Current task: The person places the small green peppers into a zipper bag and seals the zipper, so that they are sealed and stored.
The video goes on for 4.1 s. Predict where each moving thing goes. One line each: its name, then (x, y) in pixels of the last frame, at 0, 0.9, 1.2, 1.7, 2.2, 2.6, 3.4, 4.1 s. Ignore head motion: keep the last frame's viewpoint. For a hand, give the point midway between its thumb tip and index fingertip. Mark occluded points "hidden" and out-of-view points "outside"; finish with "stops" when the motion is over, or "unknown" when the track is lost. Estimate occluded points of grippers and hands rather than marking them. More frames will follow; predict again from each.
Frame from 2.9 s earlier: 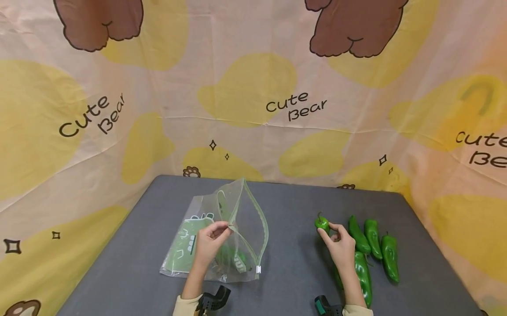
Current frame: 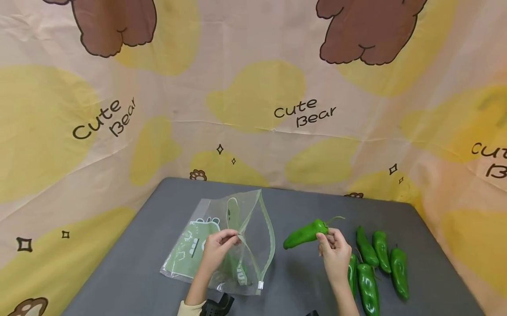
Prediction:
clear zipper bag with green print: (224, 244) (226, 243) (230, 242) (230, 241) (231, 242) (232, 241) stops
green pepper: (306, 233) (292, 236) (287, 239) (283, 241) (280, 242) (278, 241) (272, 244) (270, 248)
right hand: (317, 234) (304, 237) (298, 240) (294, 242) (291, 244) (289, 245) (282, 247) (280, 247)

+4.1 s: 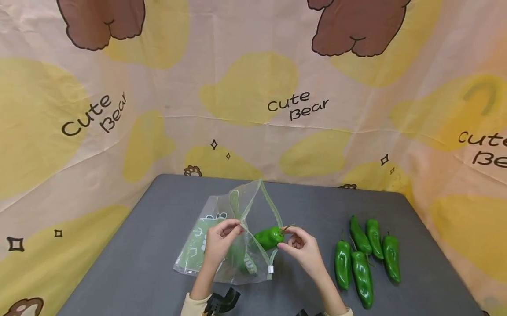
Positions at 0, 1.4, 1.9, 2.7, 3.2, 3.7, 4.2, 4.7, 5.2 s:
green pepper: (266, 239) (263, 246) (261, 245) (259, 242) (241, 244) stops
right hand: (277, 238) (275, 243) (282, 240) (284, 238) (281, 239) (282, 238) (307, 232) (329, 228) (343, 232)

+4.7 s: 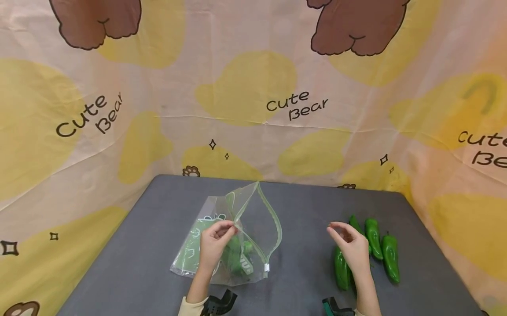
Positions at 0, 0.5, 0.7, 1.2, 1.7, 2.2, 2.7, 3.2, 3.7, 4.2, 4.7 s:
green pepper: (341, 268) (341, 268) (341, 268) (341, 268) (341, 268) (341, 263) (339, 262) (337, 263) (334, 260) (329, 243) (329, 234)
right hand: (328, 229) (342, 232) (345, 235) (349, 241) (345, 249) (342, 249) (338, 249) (334, 249) (332, 245) (333, 233) (333, 230)

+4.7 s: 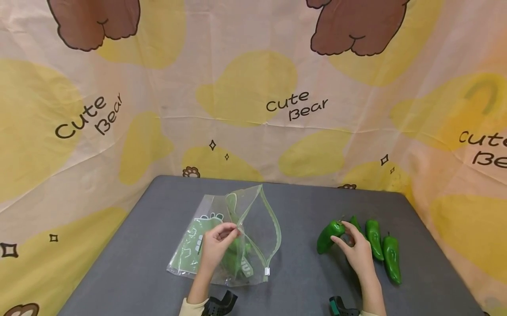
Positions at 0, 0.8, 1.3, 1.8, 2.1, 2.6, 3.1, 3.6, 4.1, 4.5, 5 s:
green pepper: (330, 236) (327, 230) (322, 226) (305, 218) (300, 217) (291, 219) (279, 222) (275, 226) (269, 229) stops
right hand: (333, 230) (334, 229) (331, 227) (318, 218) (314, 214) (305, 217) (293, 221) (289, 224) (279, 229) stops

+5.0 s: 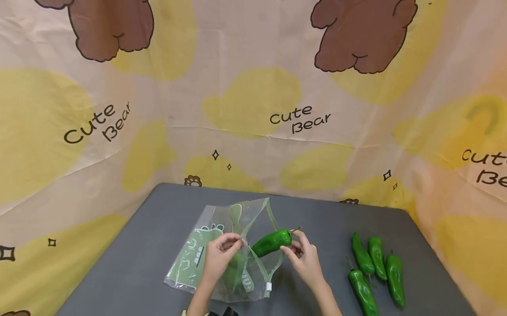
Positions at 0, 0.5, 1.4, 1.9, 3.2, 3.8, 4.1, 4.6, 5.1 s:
green pepper: (271, 242) (268, 246) (266, 256) (268, 252) (264, 252) (263, 251) (261, 254) (260, 250) (257, 249)
right hand: (282, 243) (279, 246) (272, 252) stops

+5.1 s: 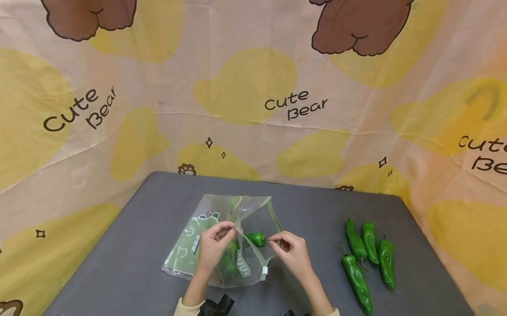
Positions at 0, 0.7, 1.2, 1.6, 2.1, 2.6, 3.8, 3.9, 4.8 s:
green pepper: (250, 241) (245, 243) (243, 245) stops
right hand: (267, 242) (265, 246) (265, 249) (263, 250) (263, 250) (276, 243) (279, 242) stops

